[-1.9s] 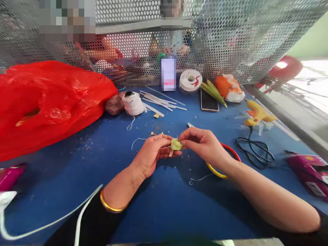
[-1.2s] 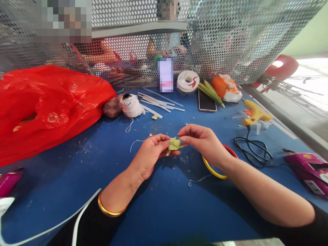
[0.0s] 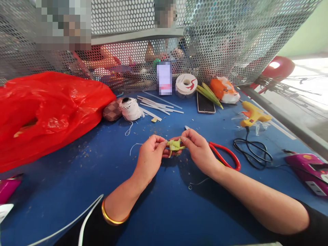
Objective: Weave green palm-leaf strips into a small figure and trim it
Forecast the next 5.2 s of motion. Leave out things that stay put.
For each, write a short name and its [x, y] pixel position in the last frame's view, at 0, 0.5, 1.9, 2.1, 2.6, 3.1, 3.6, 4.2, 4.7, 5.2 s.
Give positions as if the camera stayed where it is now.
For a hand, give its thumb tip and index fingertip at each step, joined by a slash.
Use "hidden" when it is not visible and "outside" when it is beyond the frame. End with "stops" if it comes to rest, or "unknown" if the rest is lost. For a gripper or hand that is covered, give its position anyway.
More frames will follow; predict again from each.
woven green palm-leaf figure: [175, 145] [174, 144] [173, 147] [173, 149] [176, 155] [177, 158] [180, 160] [181, 165] [166, 141] [167, 141]
left hand: [168, 140]/[167, 143] [167, 140]/[166, 143] [173, 141]/[176, 144] [175, 141]/[176, 146] [179, 148]/[177, 151] [181, 149]/[184, 154] [185, 152]/[186, 162] [187, 158]/[187, 169] [175, 144]/[173, 138] [173, 143]/[172, 140]
right hand: [179, 136]/[183, 142] [180, 134]/[184, 141] [177, 139]/[177, 140] [177, 142]/[178, 146] [179, 143]/[179, 149] [180, 143]/[180, 150] [179, 144]/[180, 150] [179, 145]/[179, 152] [170, 150]/[177, 159] [175, 149]/[184, 165]

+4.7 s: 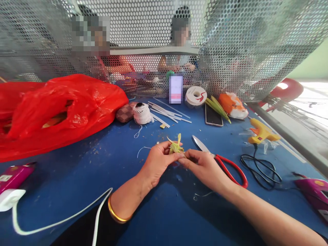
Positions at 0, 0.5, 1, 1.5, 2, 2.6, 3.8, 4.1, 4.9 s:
woven green palm-leaf figure: [176, 147] [177, 147] [183, 152] [186, 165] [192, 173] [187, 163] [177, 145] [178, 147] [178, 151]
left hand: [185, 152]/[182, 145] [183, 150]/[182, 147] [186, 150]/[186, 152] [190, 155]/[190, 166] [198, 166]/[197, 174] [190, 153]/[196, 165] [179, 142]/[183, 143] [188, 151]/[185, 143] [182, 151]/[181, 147]
right hand: [180, 157]/[185, 167] [184, 156]/[192, 173] [185, 150]/[186, 156] [186, 151]/[188, 156] [187, 149]/[190, 155] [190, 146]/[187, 142] [200, 135]/[195, 143] [179, 156]/[177, 164] [179, 167]/[189, 179]

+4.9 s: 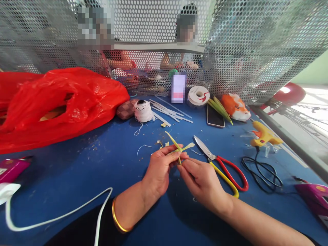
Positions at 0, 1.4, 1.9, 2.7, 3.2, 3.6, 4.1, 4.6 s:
woven green palm-leaf figure: [180, 150] [179, 154] [179, 158] [184, 158] [184, 160] [189, 167] [191, 175] [192, 177]
left hand: [184, 151]/[182, 146] [192, 159]/[185, 153] [189, 159]/[185, 156] [189, 151]/[189, 156] [193, 155]/[190, 165] [196, 160]/[193, 166] [200, 172]/[197, 178] [201, 175]/[200, 184]
right hand: [180, 167]/[190, 180] [185, 156]/[191, 168] [190, 155]/[200, 166] [190, 150]/[190, 152] [189, 150]/[188, 153] [189, 151]/[188, 155] [188, 155]/[187, 160] [188, 155]/[186, 160]

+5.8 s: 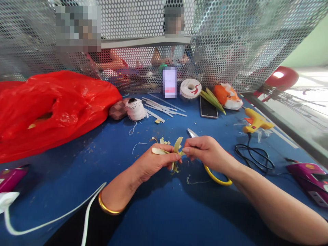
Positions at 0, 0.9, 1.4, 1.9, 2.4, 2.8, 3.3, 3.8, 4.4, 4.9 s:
woven green palm-leaf figure: [176, 154] [180, 162] [182, 164] [179, 158] [180, 161] [172, 145] [172, 150] [176, 144] [173, 142] [172, 144]
left hand: [184, 156]/[182, 163] [186, 159]/[175, 174] [190, 159]/[188, 173] [183, 144]/[187, 159] [186, 156]/[186, 164] [171, 134]/[179, 147] [181, 150]/[177, 157] [183, 150]/[181, 145] [179, 145]/[180, 140] [177, 142]/[178, 143]
right hand: [182, 149]/[188, 158] [179, 147]/[182, 153] [180, 145]/[183, 151] [179, 140]/[183, 152] [181, 143]/[184, 151] [177, 144]/[178, 155] [181, 146]/[184, 155] [193, 133]/[185, 130] [181, 149]/[178, 150] [180, 156]/[183, 168]

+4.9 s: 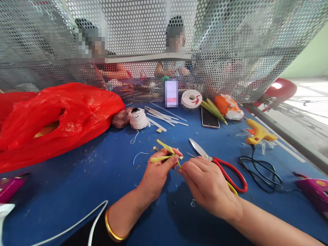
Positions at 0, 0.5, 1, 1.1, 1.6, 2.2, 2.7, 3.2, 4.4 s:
woven green palm-leaf figure: [174, 156] [176, 150] [181, 156] [184, 162] [184, 167] [186, 174] [186, 166] [187, 160] [184, 166]
left hand: [180, 154]/[181, 155] [181, 153]/[178, 151] [183, 156]/[184, 153] [186, 159]/[188, 160] [187, 162]/[191, 167] [192, 174]/[195, 178] [187, 158]/[189, 166] [185, 166]/[188, 158] [190, 162]/[191, 169]
right hand: [183, 170]/[186, 182] [184, 165]/[185, 172] [195, 150]/[190, 155] [187, 151]/[184, 153] [184, 157]/[189, 162] [184, 157]/[191, 163] [196, 138]/[186, 153] [189, 148]/[193, 155] [186, 152]/[190, 159]

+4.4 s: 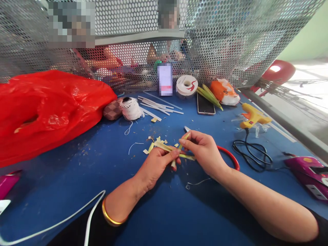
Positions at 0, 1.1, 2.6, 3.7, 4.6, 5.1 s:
woven green palm-leaf figure: [177, 153] [176, 154] [171, 141] [172, 146] [173, 146] [176, 144]
left hand: [183, 148]/[185, 155] [180, 152]/[179, 157] [172, 147]/[176, 138] [178, 143]/[179, 145] [170, 137]/[175, 147] [179, 147]/[176, 150]
right hand: [179, 139]/[183, 146] [177, 143]/[183, 151] [174, 146]/[179, 154] [175, 156]/[175, 165] [174, 148]/[171, 144] [174, 146]/[174, 144]

